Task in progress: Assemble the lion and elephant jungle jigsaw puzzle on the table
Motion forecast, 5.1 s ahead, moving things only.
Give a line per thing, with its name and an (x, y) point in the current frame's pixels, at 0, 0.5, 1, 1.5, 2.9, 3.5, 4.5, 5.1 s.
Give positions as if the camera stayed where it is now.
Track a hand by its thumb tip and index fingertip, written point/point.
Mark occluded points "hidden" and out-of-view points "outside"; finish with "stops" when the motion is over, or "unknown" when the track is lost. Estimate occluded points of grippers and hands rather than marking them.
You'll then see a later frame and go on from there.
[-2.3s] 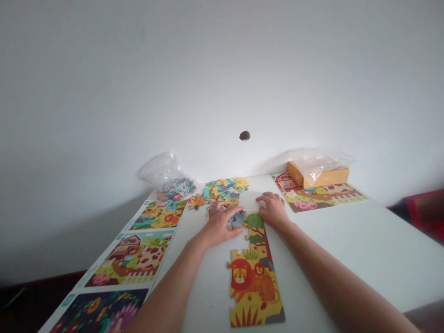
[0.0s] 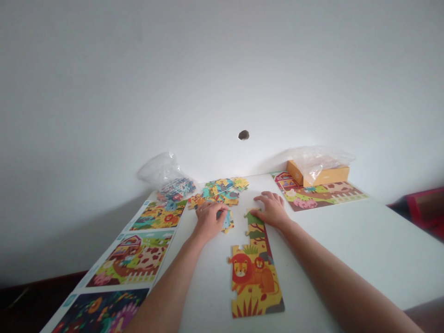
blue elephant puzzle piece: (228, 222) (221, 226) (221, 226) (221, 226) (221, 226) (221, 226) (221, 226) (203, 224)
blue and yellow puzzle piece: hidden (214, 208) (212, 203) (232, 204) (236, 202) (236, 204) (233, 217) (223, 218)
left hand: (224, 211)/(228, 211) (215, 210)/(216, 203) (213, 207)/(210, 195) (228, 206)/(228, 202) (221, 201)/(224, 196) (224, 204)/(227, 202) (214, 215)/(222, 222) (215, 218)/(228, 211)
right hand: (252, 211)/(255, 199) (250, 213)/(246, 202) (243, 221)/(237, 208) (241, 219)/(237, 196) (243, 214)/(244, 196) (241, 216)/(243, 197) (239, 228)/(240, 208) (240, 223)/(238, 209)

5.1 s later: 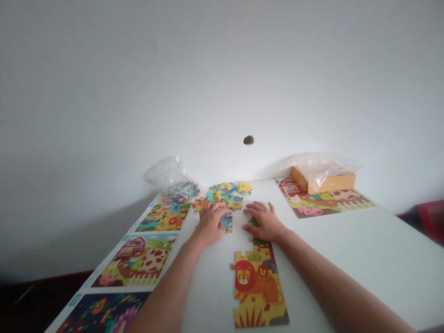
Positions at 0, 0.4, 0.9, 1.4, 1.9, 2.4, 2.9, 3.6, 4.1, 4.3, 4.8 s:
blue elephant puzzle piece: (208, 228) (197, 226) stops
blue and yellow puzzle piece: (226, 222) (226, 220) (215, 220) stops
yellow puzzle piece: (244, 188) (244, 188) (246, 187) hidden hidden hidden (253, 187) stops
dark blue puzzle piece: hidden hidden hidden (238, 190) (244, 193) (246, 196) (248, 196) (253, 193) (257, 192) stops
left hand: (219, 222)/(231, 215) (229, 223)/(236, 210) (229, 224)/(237, 211) (229, 223)/(238, 210) (228, 222)/(237, 211) (227, 221)/(236, 211) (224, 220)/(232, 210) (248, 245)/(252, 232) (251, 254)/(255, 233) stops
right hand: (244, 228)/(242, 213) (255, 204)/(252, 201) (246, 193)/(242, 193) (244, 195)/(240, 190) (245, 196)/(249, 193) (253, 198)/(251, 187) (258, 197)/(250, 187) (262, 193)/(255, 185) (265, 192)/(259, 186) stops

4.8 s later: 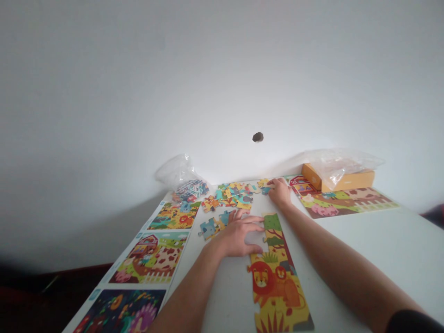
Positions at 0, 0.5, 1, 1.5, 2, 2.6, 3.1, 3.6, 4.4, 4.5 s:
left hand: (264, 255)/(267, 233) (265, 255)/(269, 228) (268, 260)/(274, 249) (242, 211)/(247, 202) (261, 245)/(266, 224) (273, 278)/(277, 244) (274, 279)/(277, 245) (243, 221)/(242, 207) (229, 211)/(226, 206) (228, 211)/(224, 206)
right hand: (274, 190)/(268, 185) (274, 190)/(269, 185) (274, 191)/(269, 186) (276, 190)/(270, 184) (276, 199)/(274, 193) (274, 204)/(269, 201) (275, 204)/(269, 202) (267, 207)/(261, 202) (260, 213)/(257, 207) (261, 212)/(258, 207)

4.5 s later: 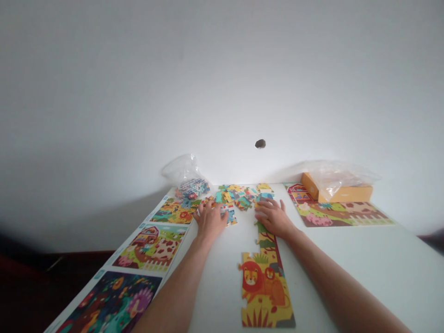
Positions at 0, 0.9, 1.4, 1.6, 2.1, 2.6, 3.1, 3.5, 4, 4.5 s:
blue elephant puzzle piece: (205, 225) (205, 225) (205, 225) (205, 225) (205, 225) (199, 226) stops
left hand: (225, 211)/(223, 207) (239, 221)/(238, 213) (232, 210)/(230, 205) (228, 208)/(225, 202) (236, 210)/(234, 201) (235, 215)/(233, 205) (223, 214)/(221, 205) (223, 217)/(229, 206) (228, 215)/(232, 208) (227, 214)/(225, 202)
right hand: (257, 215)/(255, 211) (259, 218)/(250, 212) (260, 222)/(249, 217) (259, 219)/(251, 217) (260, 218)/(251, 209) (263, 208)/(257, 203) (269, 207)/(266, 202) (268, 208)/(265, 204) (257, 220)/(251, 211) (258, 218)/(254, 213)

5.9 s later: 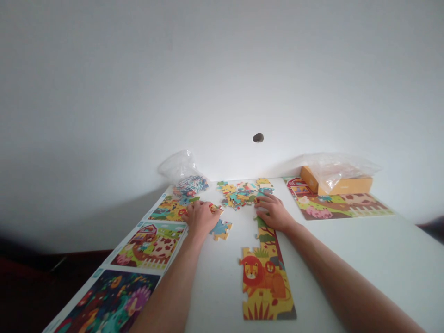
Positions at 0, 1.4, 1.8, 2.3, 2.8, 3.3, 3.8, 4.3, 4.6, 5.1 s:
teal and green striped puzzle piece: hidden hidden hidden hidden hidden (222, 184) (225, 188) (245, 215) (245, 213) (241, 211)
orange patterned puzzle piece: (214, 208) (205, 200) (220, 201) hidden hidden hidden hidden hidden hidden hidden
left hand: (218, 209)/(213, 206) (209, 197)/(207, 198) (225, 211)/(224, 202) (221, 204)/(223, 203) unknown
right hand: (259, 212)/(255, 208) (259, 212)/(255, 208) (259, 213)/(254, 207) (259, 212)/(254, 207) (260, 211)/(255, 207) (260, 211)/(256, 207) (261, 208)/(256, 202) (252, 226)/(246, 201) (251, 226)/(248, 204) (266, 210)/(259, 205)

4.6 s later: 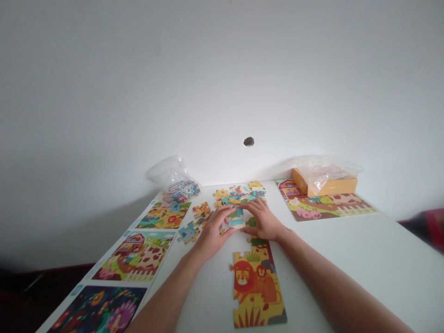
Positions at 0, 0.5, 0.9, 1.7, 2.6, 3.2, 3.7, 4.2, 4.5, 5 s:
teal and green striped puzzle piece: (235, 217) (232, 215) (232, 217) (234, 221) (237, 226) (240, 227) (240, 227) (234, 229) (232, 231) (235, 235)
left hand: (232, 227)/(235, 210) (226, 223)/(229, 206) (226, 224)/(231, 211) (230, 229)/(235, 219) (235, 235)/(238, 228) (232, 235)/(239, 223) (228, 234)/(238, 222) (232, 236)/(236, 227) (229, 242)/(238, 234) (228, 232)/(237, 228)
right hand: (241, 230)/(238, 208) (257, 214)/(250, 208) (256, 217)/(251, 215) (255, 219)/(250, 218) (254, 219)/(252, 218) stops

